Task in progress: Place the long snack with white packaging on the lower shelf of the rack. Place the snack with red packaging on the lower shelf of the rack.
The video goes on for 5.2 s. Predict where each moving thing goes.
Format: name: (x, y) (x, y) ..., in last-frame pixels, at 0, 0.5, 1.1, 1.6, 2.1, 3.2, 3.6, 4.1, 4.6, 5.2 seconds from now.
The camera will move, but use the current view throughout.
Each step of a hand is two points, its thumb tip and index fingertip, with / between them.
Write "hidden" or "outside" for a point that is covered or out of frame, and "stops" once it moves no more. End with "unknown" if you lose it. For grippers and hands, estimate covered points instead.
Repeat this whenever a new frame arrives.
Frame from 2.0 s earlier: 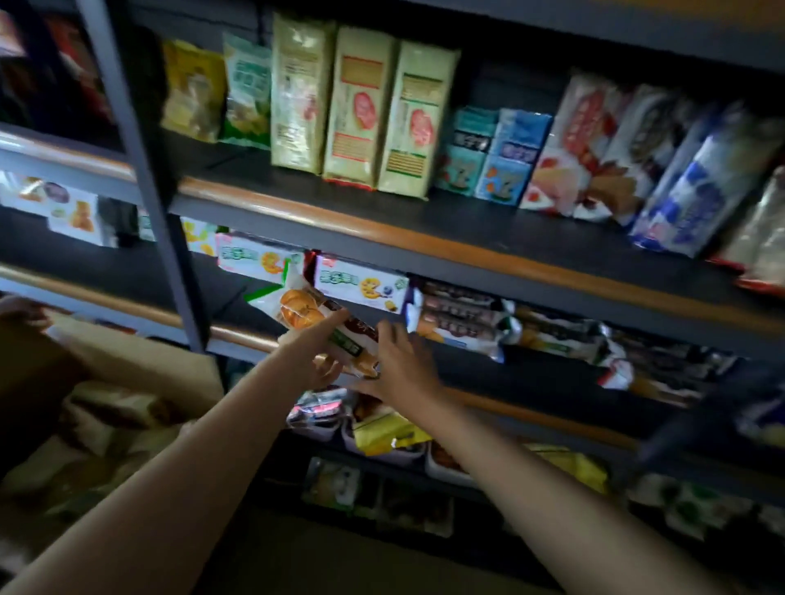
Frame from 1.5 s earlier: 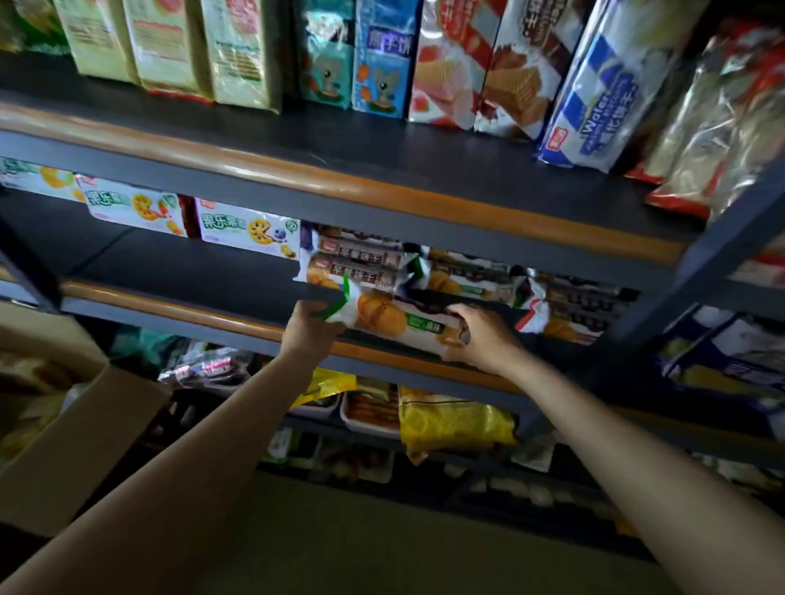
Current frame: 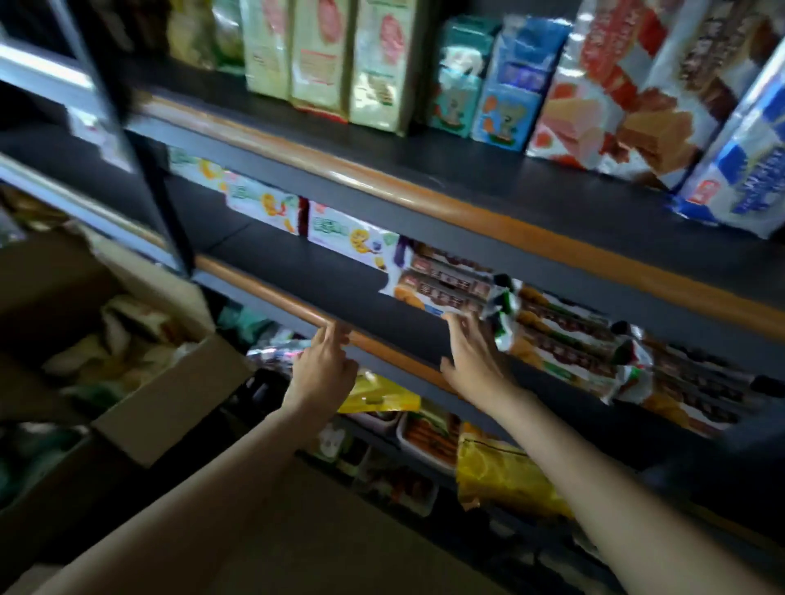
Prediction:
red and white strawberry wafer pack: hidden hidden outside outside outside outside outside outside (146, 122) (160, 237)
left hand: (351, 356)/(347, 332) outside outside outside outside outside (355, 5)/(373, 12) outside (107, 175)/(120, 164) (76, 224)/(97, 224)
right hand: (442, 351)/(441, 311) outside outside outside outside outside outside outside (158, 153)/(194, 105) (145, 217)/(204, 197)

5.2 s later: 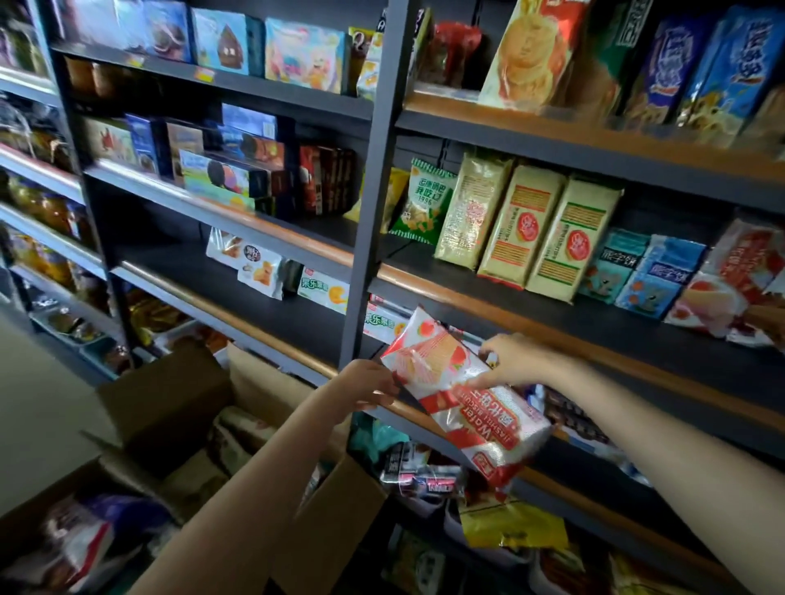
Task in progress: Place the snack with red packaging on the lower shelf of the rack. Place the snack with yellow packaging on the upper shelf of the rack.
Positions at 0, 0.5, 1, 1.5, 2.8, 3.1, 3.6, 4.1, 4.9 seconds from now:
red and white strawberry wafer pack: (464, 399) (529, 279) outside (758, 306) hidden hidden hidden hidden (714, 319)
pale yellow Franzzi cookie pack: (228, 452) (228, 452) (228, 452) (228, 452) (228, 452) (228, 452) (225, 453) (250, 354) (753, 167)
left hand: (394, 384)/(400, 382) (516, 323)/(500, 306) outside (747, 311)/(735, 300) (181, 452)/(172, 442) (147, 441)/(143, 431) (174, 447)/(177, 443) (228, 368)/(234, 364) (688, 184)/(700, 170)
right hand: (462, 385)/(482, 363) (552, 313)/(569, 273) outside (774, 311)/(778, 308) (293, 419)/(289, 399) (252, 440)/(258, 432) (236, 457)/(242, 450) (277, 373)/(278, 355) (755, 201)/(755, 188)

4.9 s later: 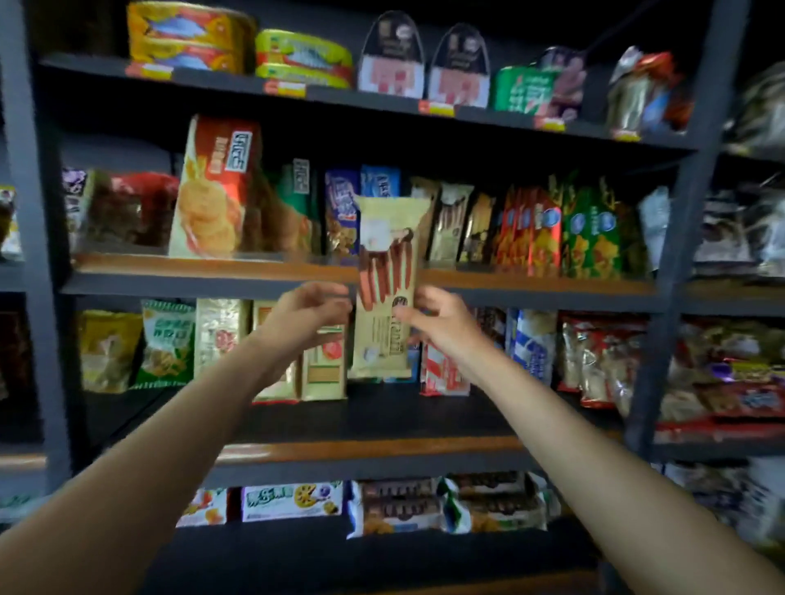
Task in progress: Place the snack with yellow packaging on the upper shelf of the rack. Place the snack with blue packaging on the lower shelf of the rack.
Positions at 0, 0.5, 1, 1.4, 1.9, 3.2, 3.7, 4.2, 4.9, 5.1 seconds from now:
pale yellow Franzzi cookie pack: (386, 285) (467, 215) (462, 226) (464, 226) hidden hidden hidden hidden (454, 222) (454, 222)
teal bear biscuit bag: hidden hidden hidden hidden hidden outside hidden (174, 359) (376, 348) (385, 357)
left hand: (348, 308)/(351, 297) (446, 216)/(449, 218) (448, 254)/(451, 240) (449, 236)/(452, 227) (173, 334)/(184, 321) unknown
right hand: (394, 309)/(393, 299) (470, 230)/(467, 224) (461, 235)/(464, 226) (469, 225)/(476, 217) (238, 278)/(239, 253) outside unknown

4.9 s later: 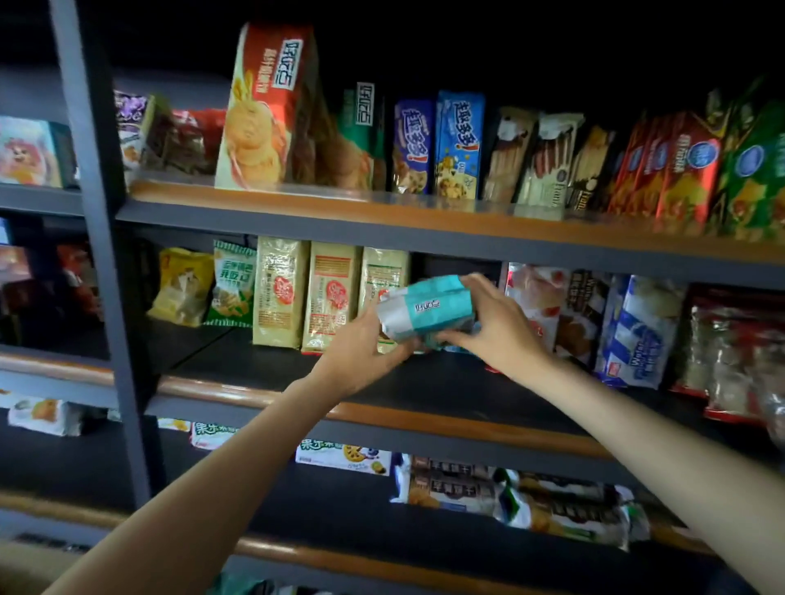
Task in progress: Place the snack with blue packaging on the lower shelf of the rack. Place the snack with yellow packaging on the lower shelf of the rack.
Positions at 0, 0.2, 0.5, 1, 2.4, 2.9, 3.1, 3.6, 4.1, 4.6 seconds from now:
teal bear biscuit bag: (427, 312) (440, 325) (428, 327) (432, 323) hidden hidden hidden (432, 321) stops
long yellow cracker pack with red logo: hidden hidden hidden hidden outside outside outside (39, 386) (323, 396) (326, 329)
left hand: (424, 338)/(411, 308) (418, 333)/(401, 316) (401, 350)/(398, 328) (365, 353)/(367, 336) outside outside outside (1, 330)/outside (295, 373)/(310, 390) (290, 320)/(296, 320)
right hand: (434, 332)/(440, 284) (438, 340)/(450, 317) (426, 341)/(439, 326) (430, 330)/(440, 301) outside outside outside (34, 474)/(76, 333) (308, 455)/(378, 347) (329, 349)/(347, 320)

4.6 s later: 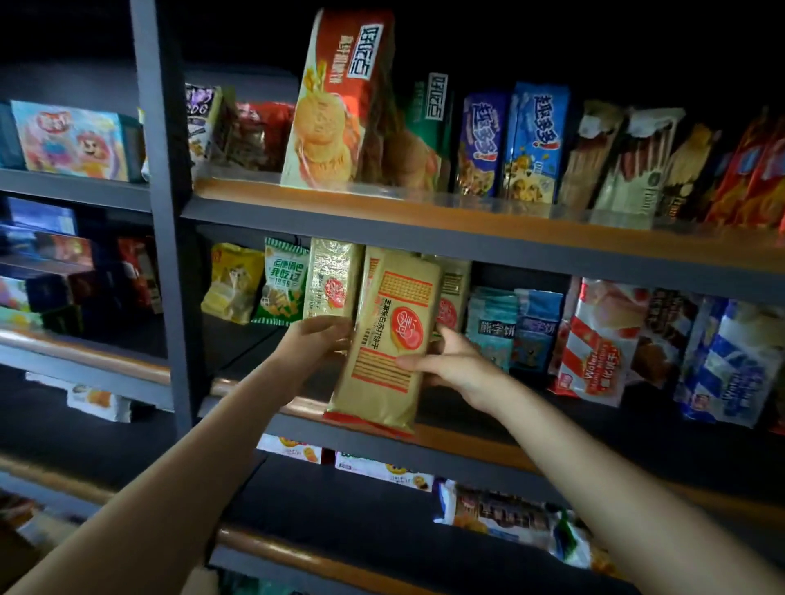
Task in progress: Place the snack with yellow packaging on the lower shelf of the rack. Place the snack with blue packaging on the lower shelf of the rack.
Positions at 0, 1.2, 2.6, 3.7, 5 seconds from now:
long yellow cracker pack with red logo: (388, 341) (379, 304) hidden (381, 304) (381, 304)
blue and white bear biscuit bag: hidden hidden outside (271, 410) (529, 346)
left hand: (350, 330)/(357, 330) (350, 352)/(350, 314) outside (207, 465)/(226, 420) (502, 360)/(506, 341)
right hand: (392, 364)/(408, 331) (376, 335)/(418, 296) outside (224, 423)/(250, 386) (536, 331)/(548, 302)

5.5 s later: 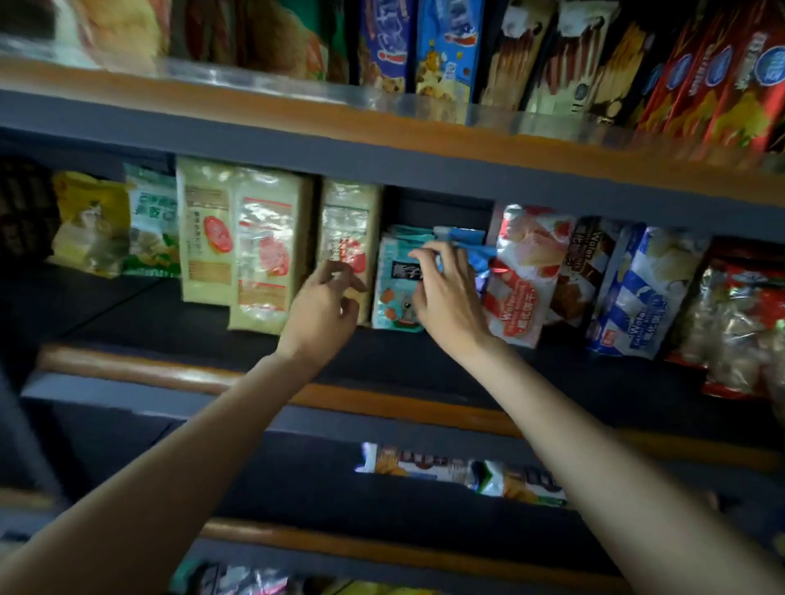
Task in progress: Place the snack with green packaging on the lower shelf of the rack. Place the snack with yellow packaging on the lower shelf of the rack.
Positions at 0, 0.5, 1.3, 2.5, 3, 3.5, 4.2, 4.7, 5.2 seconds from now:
green and white rice cracker bag: outside outside outside (37, 307) (103, 238) (98, 241) hidden hidden hidden
left hand: (345, 298)/(359, 287) outside outside outside (3, 294)/(28, 270) outside outside outside outside
right hand: (428, 294)/(417, 259) outside outside (20, 354)/(103, 317) (75, 257)/(123, 255) (111, 257)/(174, 233) outside outside outside

